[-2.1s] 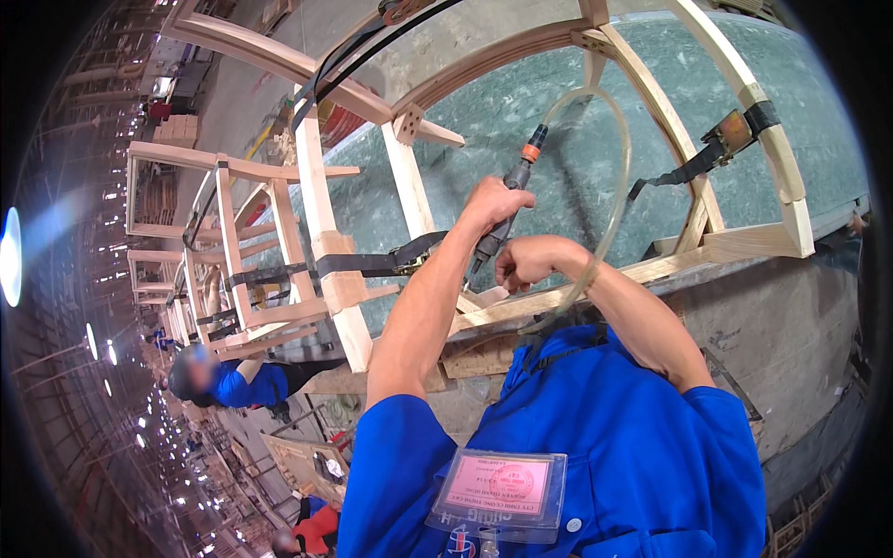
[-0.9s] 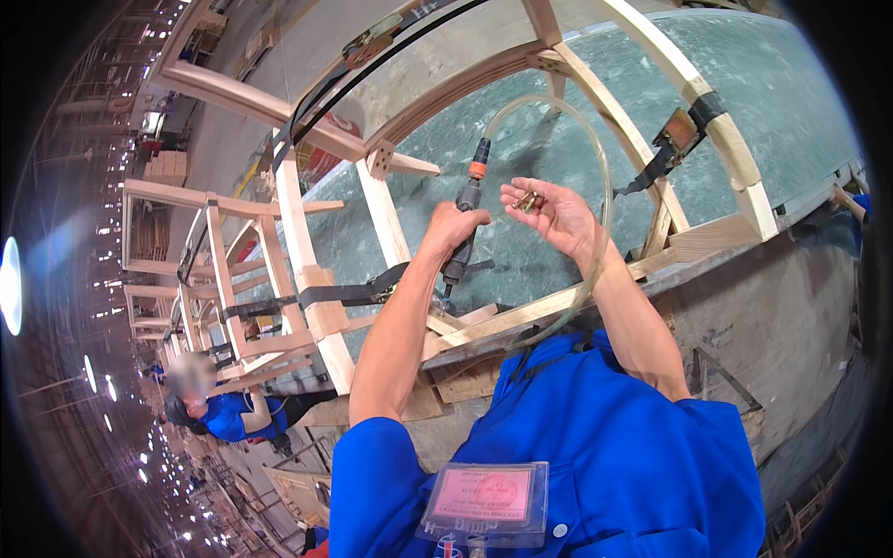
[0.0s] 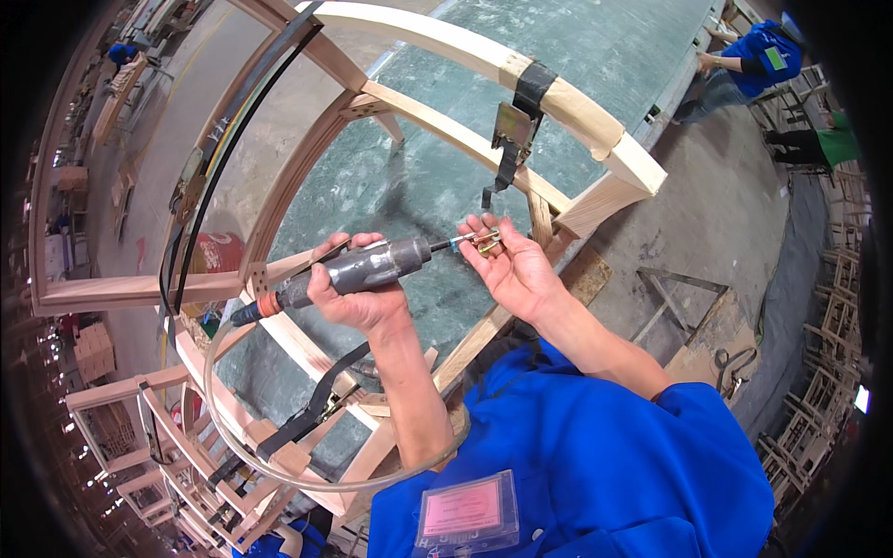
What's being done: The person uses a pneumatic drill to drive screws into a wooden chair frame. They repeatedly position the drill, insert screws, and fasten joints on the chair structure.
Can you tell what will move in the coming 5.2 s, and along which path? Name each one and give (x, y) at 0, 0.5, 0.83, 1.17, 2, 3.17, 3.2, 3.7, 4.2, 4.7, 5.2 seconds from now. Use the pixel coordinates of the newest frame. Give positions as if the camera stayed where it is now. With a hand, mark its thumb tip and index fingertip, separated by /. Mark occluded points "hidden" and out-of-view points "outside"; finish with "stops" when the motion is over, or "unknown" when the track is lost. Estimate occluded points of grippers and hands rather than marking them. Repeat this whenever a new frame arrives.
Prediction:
straight pneumatic screwdriver with orange collar: (356, 271) (359, 265) (387, 250) (399, 243) (421, 233) (425, 233) stops
handful of brass screws: (487, 243) (481, 248) (481, 243) (491, 241) (495, 243) (626, 256) (638, 249) hidden hidden hidden hidden
left hand: (315, 270)/(325, 243) (318, 264)/(332, 242) (350, 239)/(364, 227) (365, 230)/(379, 222) (387, 218)/(404, 214) (390, 219)/(407, 217) (390, 219)/(407, 216) (391, 217)/(406, 213) (395, 220)/(408, 218) (402, 219)/(414, 222) (407, 221)/(419, 223)
right hand: (507, 216)/(485, 219) (496, 218)/(476, 217) (498, 220)/(479, 218) (510, 220)/(494, 216) (495, 227)/(509, 215) (637, 253)/(619, 232) (648, 243)/(633, 223) (637, 137)/(627, 125) (631, 134)/(618, 124) (634, 136)/(627, 125) (633, 138)/(629, 126)

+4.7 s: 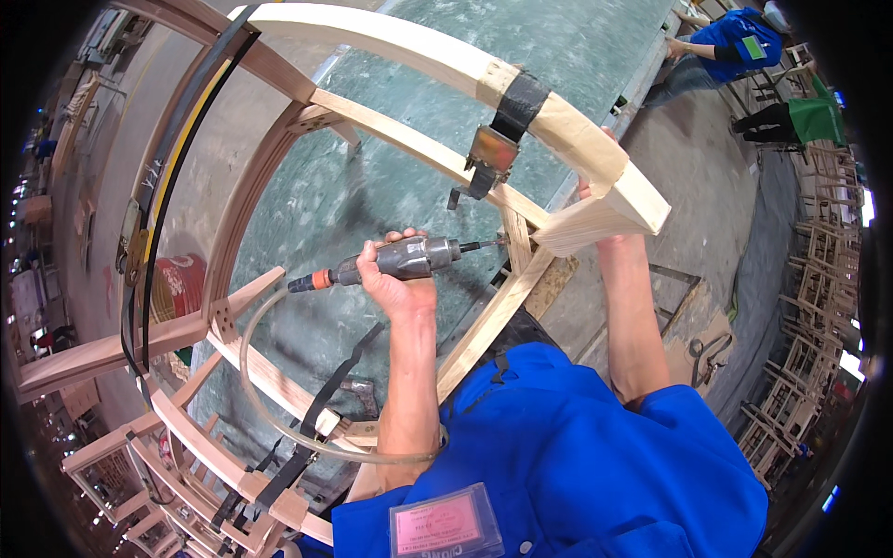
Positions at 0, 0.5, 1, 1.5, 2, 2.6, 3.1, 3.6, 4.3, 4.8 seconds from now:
straight pneumatic screwdriver with orange collar: (395, 261) (397, 260) (399, 259) (398, 259) (365, 273) (377, 267) (355, 278) (339, 274) (323, 276) (320, 280)
handful of brass screws: hidden hidden hidden hidden hidden (246, 257) (264, 293) hidden hidden hidden
left hand: (367, 244)/(381, 245) (373, 244)/(386, 245) (375, 242)/(387, 242) (377, 240)/(386, 239) (380, 252)/(369, 236) (383, 285)/(385, 272) (371, 283)/(367, 274) (350, 279)/(346, 238) (327, 288)/(321, 252) (321, 294)/(319, 264)
right hand: (620, 147)/(612, 133) (619, 148)/(614, 135) (630, 152)/(619, 142) (636, 142)/(615, 139) (731, 158)/(706, 137) (239, 276)/(257, 270) (251, 302)/(265, 297) (245, 303)/(259, 294) (238, 309)/(253, 305) (235, 310)/(251, 311)

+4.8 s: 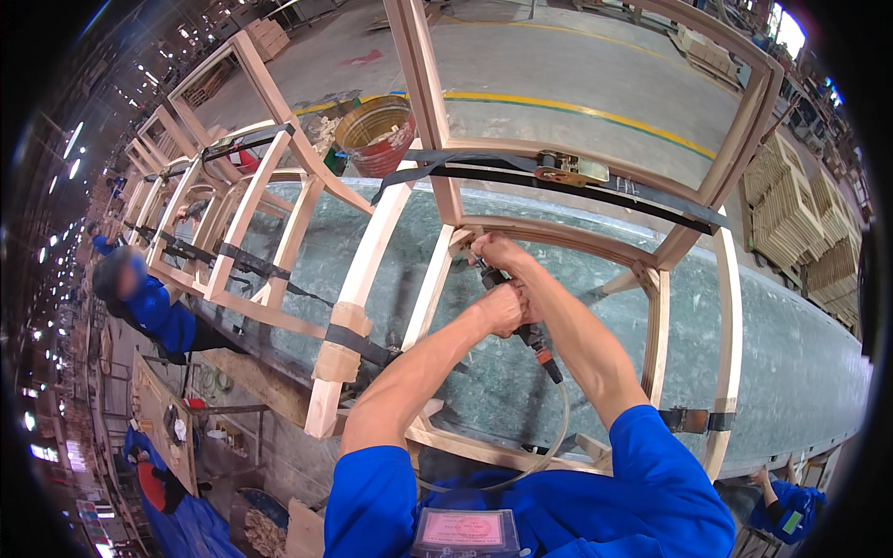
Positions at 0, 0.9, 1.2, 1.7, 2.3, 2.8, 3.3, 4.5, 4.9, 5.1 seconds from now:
straight pneumatic screwdriver with orange collar: (519, 318) (518, 312) (514, 314) (523, 310) (517, 307) (521, 305) (515, 299) (503, 311) (510, 342) (403, 424)
left hand: (508, 323)/(532, 312) (499, 323)/(530, 312) (502, 320)/(519, 313) (508, 318)/(521, 313) (507, 317)/(515, 308) (511, 312)/(522, 305) (518, 307)/(527, 303) (522, 311)/(535, 303) (538, 321)/(556, 294) (518, 365)/(503, 317)
right hand: (468, 244)/(469, 259) (484, 213)/(497, 225) (483, 215)/(497, 227) (487, 216)/(500, 225) (485, 216)/(496, 223) (486, 216)/(498, 224) (484, 217)/(494, 223) (495, 223)/(497, 213) (567, 235)/(579, 215) (626, 275)/(621, 249)

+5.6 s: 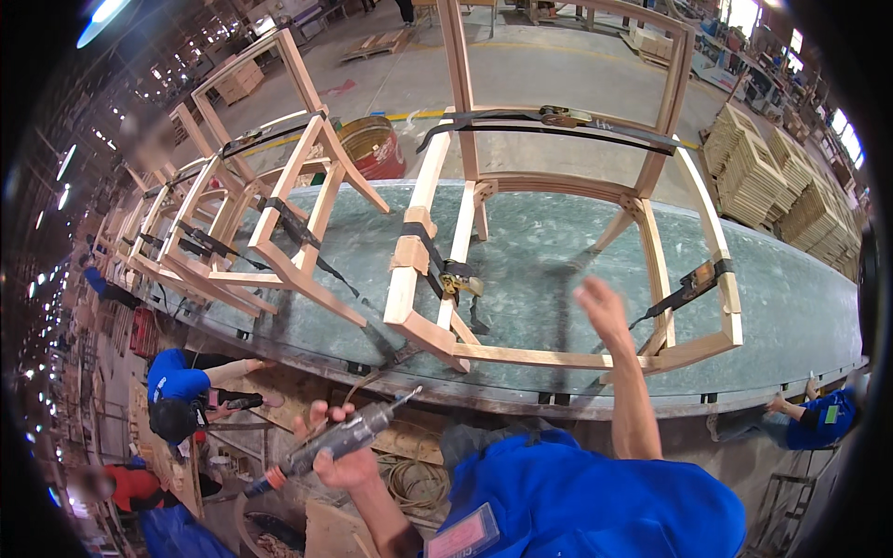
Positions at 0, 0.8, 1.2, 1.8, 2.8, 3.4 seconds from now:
straight pneumatic screwdriver with orange collar: (335, 441) (317, 463) (258, 435) (266, 329) (269, 343) (269, 343)
strapped wooden chair frame: (558, 223) (593, 247) (582, 259) stops
strapped wooden chair frame: (272, 202) (272, 202) (272, 202) (272, 202) (274, 222) (297, 227)
gray pistol-grip pneumatic drill: (388, 349) (388, 349) (388, 349) (377, 349) (285, 435) (244, 429)
left hand: (323, 462)/(295, 420) (352, 450)/(335, 442) (290, 435)/(284, 431) (304, 343)/(311, 329) (319, 451)/(298, 435) (263, 444)/(256, 431)
right hand: (556, 301)/(567, 285) (611, 375)/(608, 354) (564, 443)/(579, 413) (412, 347)/(435, 337) (336, 233)/(328, 248) (356, 243)/(351, 251)

